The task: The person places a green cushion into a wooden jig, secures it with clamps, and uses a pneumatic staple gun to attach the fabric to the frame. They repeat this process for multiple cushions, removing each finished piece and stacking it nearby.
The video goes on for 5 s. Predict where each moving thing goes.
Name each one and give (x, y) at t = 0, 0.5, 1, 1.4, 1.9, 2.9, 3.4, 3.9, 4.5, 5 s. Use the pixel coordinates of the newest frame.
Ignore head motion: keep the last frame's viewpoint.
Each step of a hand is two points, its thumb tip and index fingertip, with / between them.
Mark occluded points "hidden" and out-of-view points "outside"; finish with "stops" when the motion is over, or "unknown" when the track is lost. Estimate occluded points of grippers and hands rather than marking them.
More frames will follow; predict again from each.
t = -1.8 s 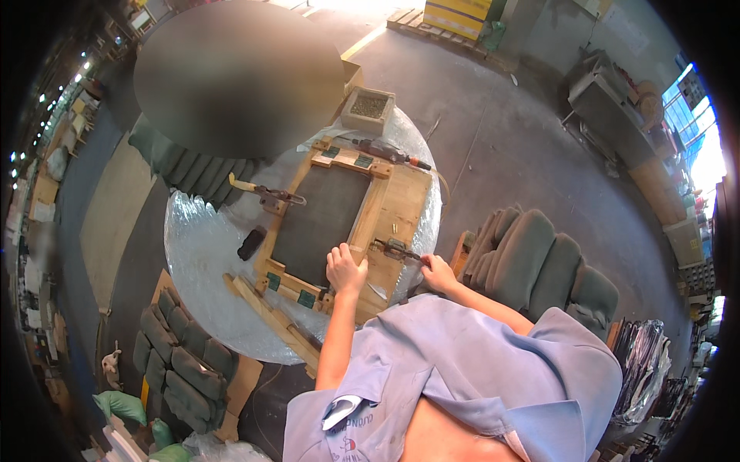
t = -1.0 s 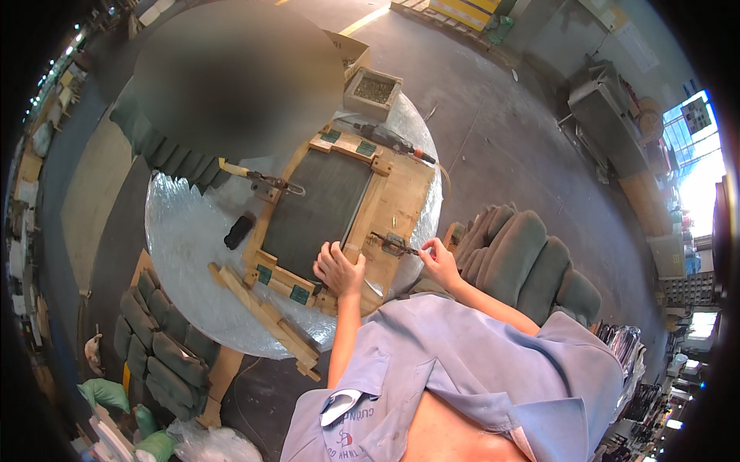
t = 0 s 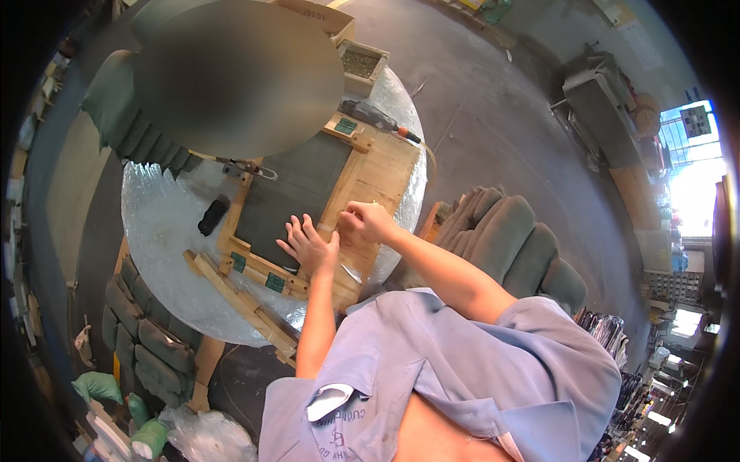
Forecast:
curved wooden bar: (243, 301) (243, 301) (243, 301) (243, 301) (243, 301) (247, 307) (255, 230) (273, 175) (286, 173) (261, 198)
yellow-handled toggle clamp: (240, 166) (240, 166) (240, 166) (240, 166) (240, 166) (226, 160) (224, 162) (225, 160) (224, 163) (256, 135)
left hand: (336, 233)/(307, 216) (335, 236)/(309, 217) (253, 223)/(228, 223) (261, 229)/(237, 223) (247, 214)/(229, 219) (260, 307)/(253, 309) (256, 205)/(255, 203) (269, 153)/(278, 164) (281, 149)/(289, 162) (279, 241)/(277, 247)
right hand: (349, 215)/(355, 216) (341, 210)/(347, 211) (305, 117)/(305, 107) (288, 141)/(277, 133) (305, 146)/(289, 126) (176, 145)/(189, 144) (180, 134)/(200, 138) (180, 132)/(200, 137) (174, 134)/(195, 139) (185, 137)/(195, 140)

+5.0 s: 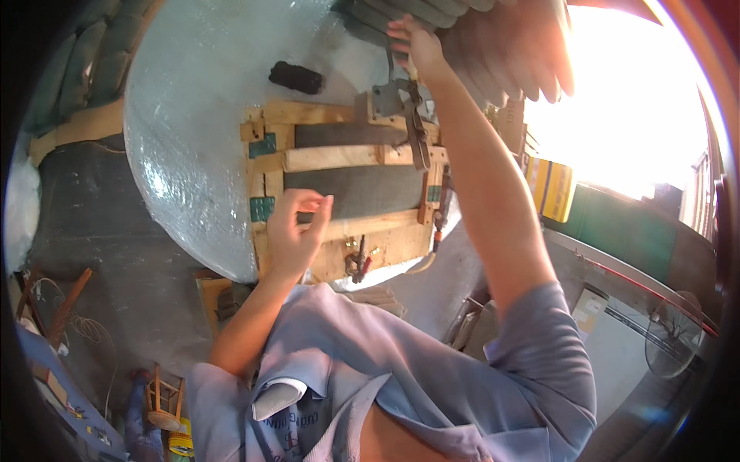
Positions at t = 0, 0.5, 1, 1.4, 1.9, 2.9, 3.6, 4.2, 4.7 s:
curved wooden bar: (372, 156) (365, 152) (368, 152) (376, 155) (373, 149) (351, 150) (384, 138) stops
left hand: (330, 198)/(317, 196) (282, 167)/(285, 143) (288, 161)/(282, 133) (372, 167)/(370, 146) (371, 159)/(369, 144) (374, 158)/(365, 140) (233, 154)/(224, 159) (236, 158)/(223, 161) (338, 239)/(339, 231)
right hand: (402, 17)/(391, 26) (404, 22)/(395, 28) (393, 28)/(385, 28) (403, 30)/(395, 31) (416, 31)/(406, 30) (373, 42)/(374, 53) (435, 154)/(438, 154) (434, 157)/(430, 159) (372, 249)/(372, 240)

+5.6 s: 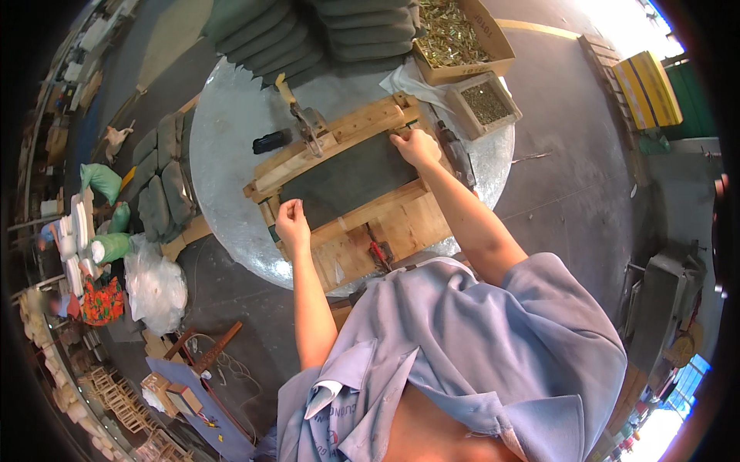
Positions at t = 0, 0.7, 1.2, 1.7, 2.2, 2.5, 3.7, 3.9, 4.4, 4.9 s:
pneumatic screwdriver: (456, 154) (456, 154) (456, 154) (456, 154) (456, 154) (456, 154) (464, 265) (463, 263) (478, 252) (527, 160)
small brass bracket: (296, 203) (290, 205) (287, 206) (281, 209) (276, 202) (275, 200) hidden hidden hidden hidden
left hand: (300, 200)/(300, 206) (293, 206)/(290, 201) (292, 210)/(288, 205) (285, 214)/(282, 211) (279, 207)/(278, 202) (279, 205)/(276, 198) (460, 223)/(456, 232) (459, 225)/(456, 238) (460, 205)/(470, 223) (366, 228)/(376, 230)
right hand: (394, 138)/(405, 145) (397, 144)/(407, 151) (397, 144)/(407, 151) (399, 146)/(408, 151) (400, 147)/(402, 141) (399, 147)/(400, 139) (477, 288)/(488, 268) (462, 305)/(472, 293) (471, 256)/(497, 218) (511, 142)/(531, 130)

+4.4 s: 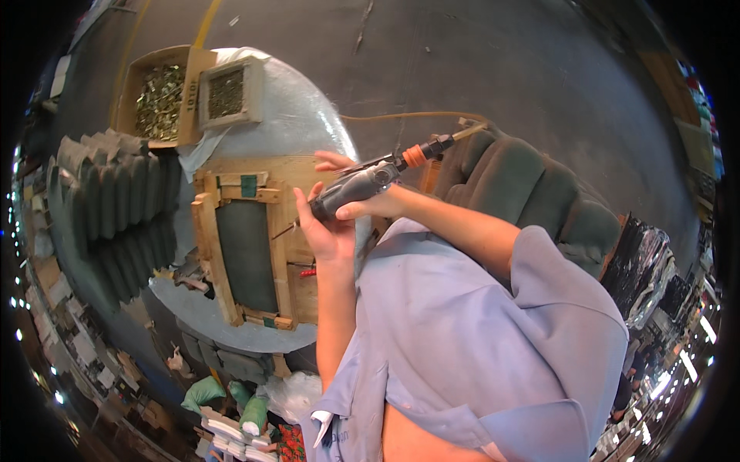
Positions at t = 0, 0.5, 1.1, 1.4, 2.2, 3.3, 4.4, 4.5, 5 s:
pneumatic screwdriver: (361, 186) (292, 77) (284, 54) (304, 62) (369, 166) (349, 149) (257, 128) (243, 135) (234, 147)
left hand: (291, 192)/(320, 184) (292, 266)/(304, 252) (281, 257)/(292, 244) (252, 236)/(268, 220) (244, 235)/(254, 212) (261, 239)/(264, 233) (239, 223)/(256, 221) (243, 215)/(242, 211) (262, 209)/(242, 189)
right hand: (339, 217)/(326, 154) (242, 110)/(245, 72) (237, 79)/(243, 50) (253, 88)/(257, 53) (340, 212)/(323, 157) (318, 203)/(299, 149) (225, 191)/(208, 157) (215, 194)/(198, 164) (214, 199)/(195, 178)

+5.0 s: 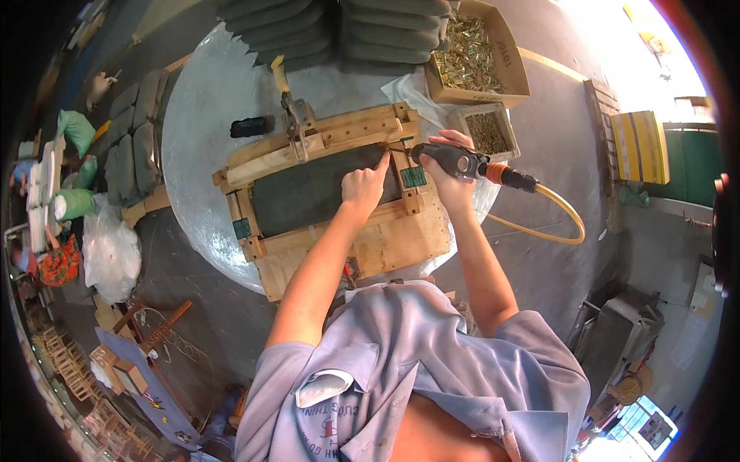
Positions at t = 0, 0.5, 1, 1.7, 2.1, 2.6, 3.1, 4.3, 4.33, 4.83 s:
pneumatic screwdriver: (459, 162) (449, 166) (457, 171) (469, 178) (470, 193) (476, 179) (456, 168) (425, 118) (422, 119) (478, 192)
left hand: (369, 179)/(386, 152) (377, 174)/(387, 153) (375, 185)/(387, 152) (363, 152)/(371, 161) (363, 151)/(374, 158) (380, 177)/(390, 155) (380, 176)/(389, 153) (386, 179)/(392, 160) (388, 178)/(392, 161) (329, 187)/(355, 180)
right hand: (422, 159)/(442, 134) (414, 161)/(433, 136) (421, 164)/(444, 139) (432, 169)/(460, 145) (439, 185)/(466, 161) (439, 167)/(468, 146) (420, 163)/(443, 140) (396, 135)/(402, 116) (394, 134)/(400, 115) (429, 188)/(453, 155)

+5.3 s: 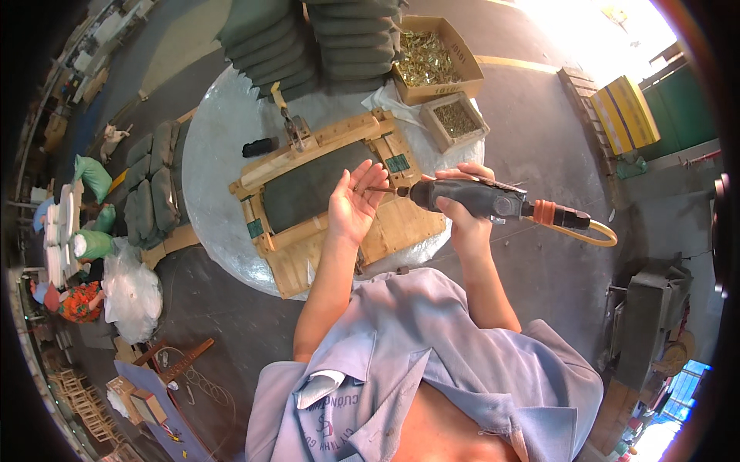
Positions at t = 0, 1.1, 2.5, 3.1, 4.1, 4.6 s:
pneumatic screwdriver: (476, 199) (480, 193) (458, 164) (415, 126) (375, 104) (433, 186)
left hand: (342, 171)/(368, 163) (363, 190)/(370, 190) (346, 174)/(358, 186) (323, 174)/(326, 189) (324, 173)/(327, 190) (316, 210)/(326, 196)
right hand: (438, 201)/(461, 165) (454, 195)/(469, 159) (426, 166)/(442, 140) (389, 133)/(398, 110) (364, 128)/(365, 113) (401, 187)/(420, 151)

